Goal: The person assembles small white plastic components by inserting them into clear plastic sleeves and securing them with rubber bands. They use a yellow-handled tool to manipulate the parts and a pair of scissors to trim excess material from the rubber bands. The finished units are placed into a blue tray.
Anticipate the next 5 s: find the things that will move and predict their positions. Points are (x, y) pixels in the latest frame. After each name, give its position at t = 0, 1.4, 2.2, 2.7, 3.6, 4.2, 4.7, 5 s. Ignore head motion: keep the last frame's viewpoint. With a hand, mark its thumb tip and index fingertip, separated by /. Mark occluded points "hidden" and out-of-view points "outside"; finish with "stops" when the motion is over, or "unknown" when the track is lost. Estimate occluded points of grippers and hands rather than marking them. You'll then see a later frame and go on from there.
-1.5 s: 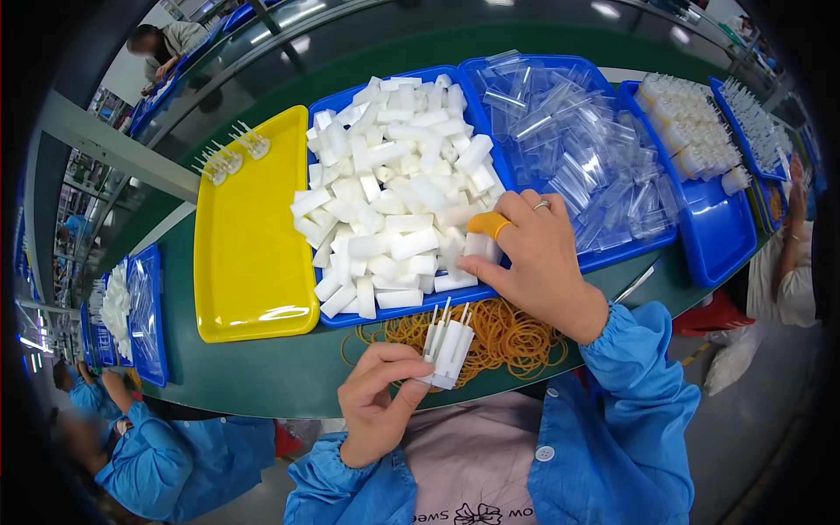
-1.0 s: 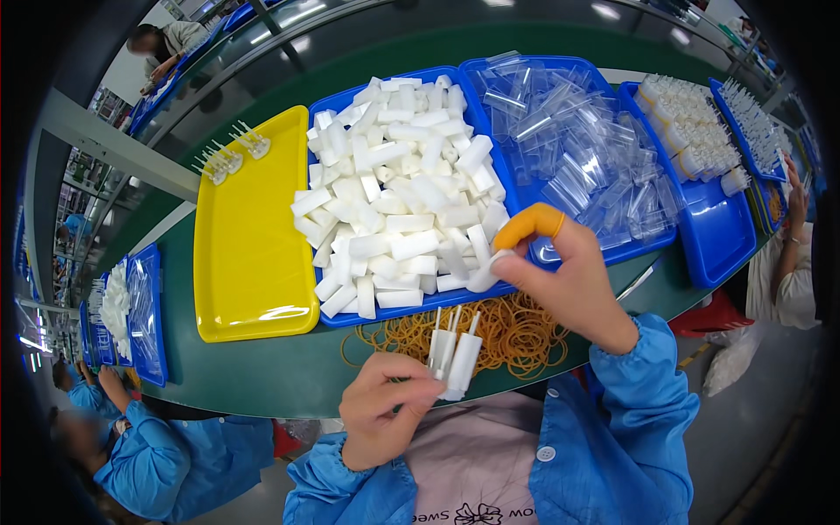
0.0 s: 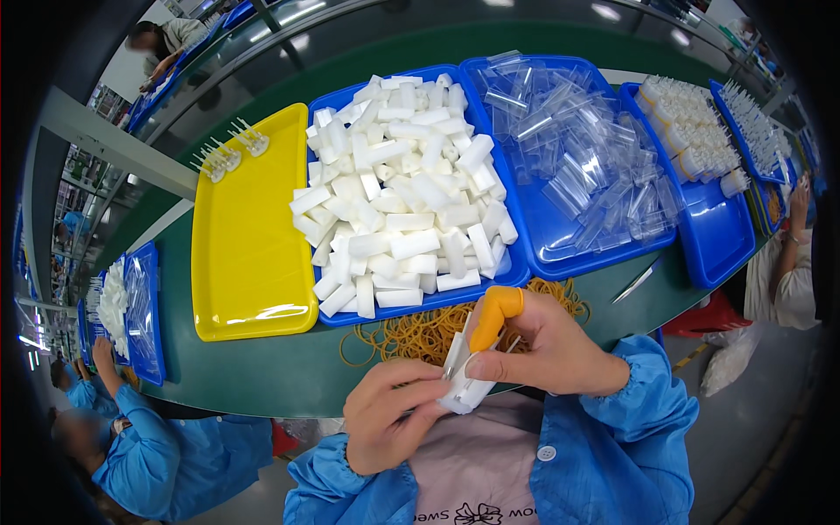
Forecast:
white pronged plastic holder assembly: (465, 378) (466, 375) (471, 396) (432, 359) (473, 375) (474, 363) stops
white foam wedge: hidden (477, 330) (481, 397) hidden hidden hidden hidden hidden
clear plastic sleeve: hidden hidden hidden hidden (539, 316) (522, 325) (515, 336) (520, 331)
left hand: (444, 394)/(438, 379) (450, 418)/(469, 409) (475, 432)/(430, 358) (436, 394)/(401, 326) (456, 415)/(446, 353) (463, 407)/(453, 353) (451, 398)/(461, 350) (453, 399)/(464, 348)
right hand: (469, 377)/(475, 353) (473, 307)/(470, 301) (478, 395)/(476, 374) (568, 199)/(569, 161) (549, 330)/(554, 261) (517, 347)/(528, 281) (540, 336)/(532, 307) (545, 334)/(538, 287)

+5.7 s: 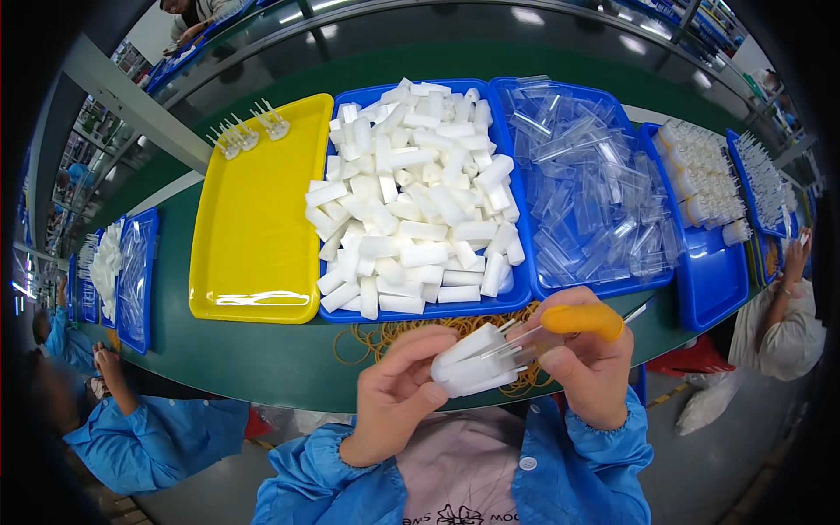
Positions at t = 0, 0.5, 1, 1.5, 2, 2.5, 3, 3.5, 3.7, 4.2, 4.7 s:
white pronged plastic holder assembly: (474, 364) (467, 360) (484, 370) (485, 366) (481, 356) (482, 355) (491, 369) (490, 367) (493, 370) (488, 369) (500, 375)
clear plastic sleeve: (512, 350) (520, 357) (500, 379) (497, 379) (490, 372) (492, 371) (499, 382) (498, 382) (503, 385) hidden hidden
clear plastic sleeve: hidden hidden hidden hidden hidden (576, 295) (559, 324) (585, 310) (569, 319) (550, 344) (555, 353)
left hand: (454, 390)/(444, 328) (443, 394)/(432, 338) (465, 405)/(450, 354) (466, 402)/(454, 354) (456, 391)/(446, 345) (458, 391)/(448, 346) (464, 403)/(456, 354) (466, 404)/(455, 355) (473, 408)/(458, 359) (471, 410)/(454, 348) (482, 416)/(489, 365)
right hand: (543, 361)/(544, 318) (554, 361)/(561, 331) (533, 382)/(542, 356) (521, 375)/(527, 349) (553, 272)/(563, 252) (583, 306)/(592, 251) (570, 338)/(581, 279) (587, 326)/(601, 265) (570, 330)/(583, 268) (556, 357)/(576, 303) (556, 371)/(585, 313)

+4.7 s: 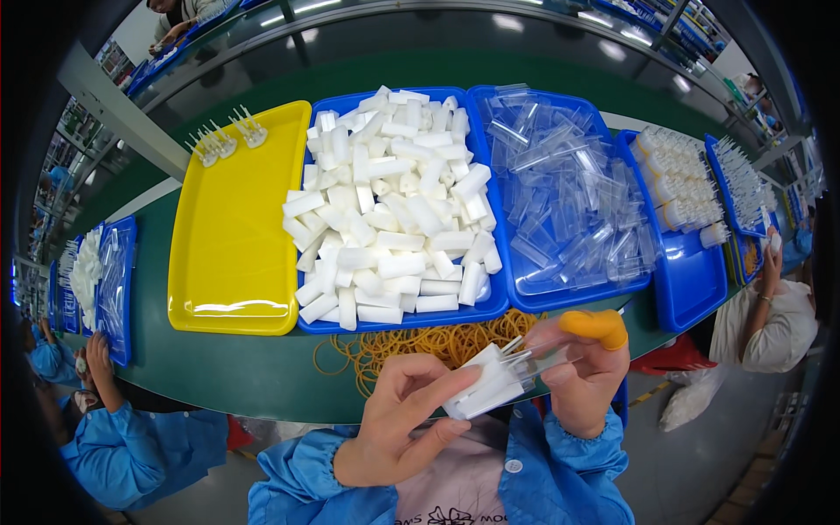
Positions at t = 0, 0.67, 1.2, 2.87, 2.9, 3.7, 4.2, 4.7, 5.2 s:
white pronged plastic holder assembly: (482, 383) (458, 357) (461, 370) (459, 363) (459, 363) (467, 367) (477, 368) (477, 346) (479, 363)
clear plastic sleeve: (535, 361) (520, 355) (481, 386) hidden hidden hidden hidden hidden hidden
clear plastic sleeve: hidden hidden hidden (536, 325) (535, 325) (525, 334) (533, 344) (532, 340) (507, 379)
left hand: (465, 424)/(471, 374) (447, 397)/(430, 351) (441, 407)/(423, 358) (445, 407)/(423, 371) (444, 407)/(423, 372) (455, 400)/(446, 358) (454, 406)/(481, 362) (459, 388)/(449, 334) (460, 405)/(442, 355)
right hand: (537, 378)/(565, 321) (533, 366)/(547, 324) (512, 386)/(522, 360) (558, 322)/(556, 282) (558, 323)/(556, 283) (536, 340)/(545, 297) (541, 353)/(551, 306) (559, 340)/(567, 303) (532, 380)/(542, 353)

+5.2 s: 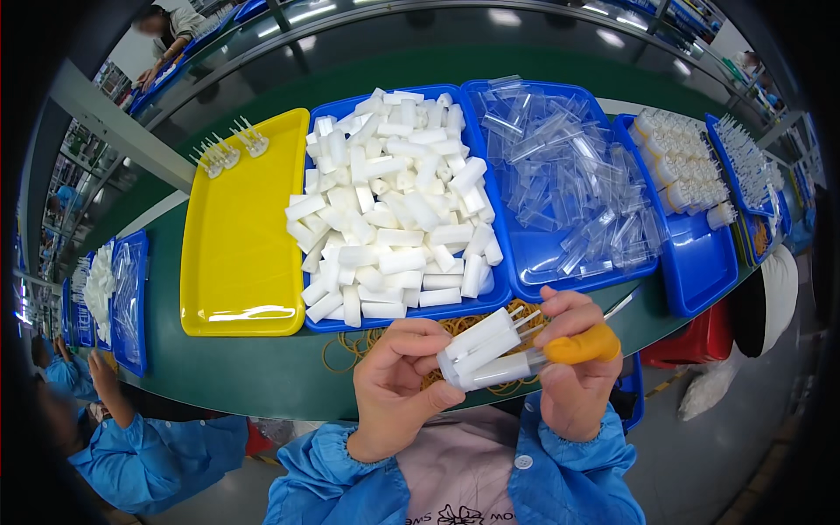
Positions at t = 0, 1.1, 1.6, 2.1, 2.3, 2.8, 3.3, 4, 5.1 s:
white pronged plastic holder assembly: (480, 353) (443, 335) (460, 340) (470, 349) (472, 350) (484, 358) (476, 366) (468, 359) (484, 370)
clear plastic sleeve: hidden (549, 246) (567, 301) (542, 311) (524, 327) (533, 336) (532, 361) (529, 364) (495, 385)
left hand: (463, 397)/(443, 346) (422, 372)/(402, 319) (453, 380)/(431, 323) (461, 390)/(446, 341) (462, 391)/(450, 343) (464, 397)/(471, 350) (454, 402)/(474, 365) (458, 393)/(451, 360) (465, 416)/(446, 355)
right hand: (534, 369)/(544, 341) (561, 258)/(561, 235) (586, 299)/(580, 263) (550, 321)/(565, 269) (542, 332)/(554, 286) (542, 352)/(567, 302) (528, 392)/(564, 351) (536, 388)/(566, 346) (514, 387)/(528, 360)

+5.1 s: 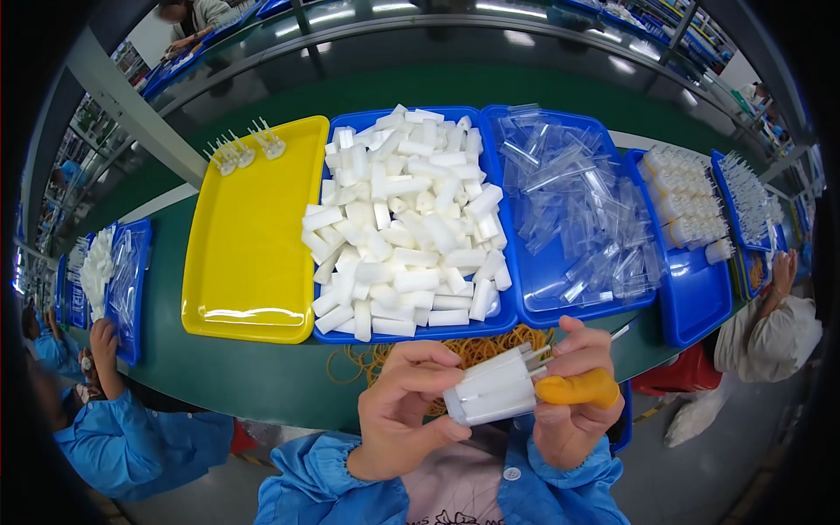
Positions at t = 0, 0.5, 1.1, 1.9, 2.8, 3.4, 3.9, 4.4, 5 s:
white pronged plastic holder assembly: (491, 391) (447, 352) (459, 358) (489, 377) (490, 394) (474, 410) (440, 397) (395, 416) (376, 399)
clear plastic sleeve: hidden hidden (585, 294) (535, 364) (508, 360) hidden hidden hidden hidden
left hand: (470, 433)/(457, 376) (427, 392)/(407, 336) (449, 403)/(422, 357) (473, 424)/(474, 370) (478, 404)/(509, 358) (463, 416)/(505, 380) (453, 397)/(483, 354) (414, 421)/(439, 392) (373, 395)/(404, 347)
right hand: (519, 408)/(534, 384) (557, 253)/(542, 236) (589, 291)/(596, 263) (545, 366)/(568, 322) (509, 432)/(513, 327) (464, 445)/(462, 405) (550, 398)/(574, 378) (482, 355)/(501, 326) (472, 358)/(490, 319)

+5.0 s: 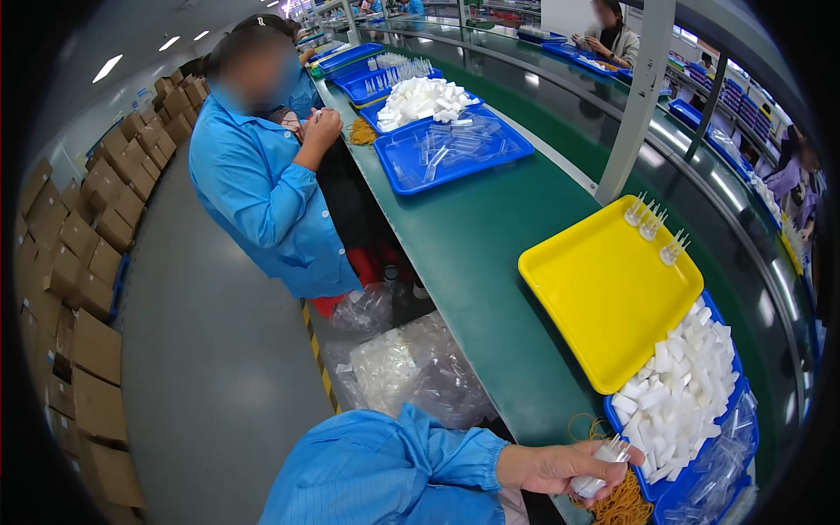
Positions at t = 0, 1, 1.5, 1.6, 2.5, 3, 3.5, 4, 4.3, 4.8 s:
white pronged plastic holder assembly: (598, 469) (530, 385) (572, 438) (583, 444) (644, 443) (643, 458) (641, 471) (630, 505) (615, 515) (612, 520)
yellow rubber band: hidden hidden (608, 430) (615, 453) (643, 504) (641, 488) (639, 474) (620, 512) (608, 511) (606, 518)
left hand: (625, 470)/(640, 459) (541, 372)/(552, 360) (578, 473)/(601, 423) (585, 481)/(597, 450) (646, 430)/(651, 426) (610, 494)/(663, 432) (662, 466)/(659, 436) (631, 523)/(640, 495) outside/(629, 507) outside/(640, 504)
right hand: (670, 495)/(685, 486) (580, 432)/(584, 433) (624, 444)/(626, 444) (635, 455)/(634, 458) outside (614, 505)/(634, 484) outside unknown

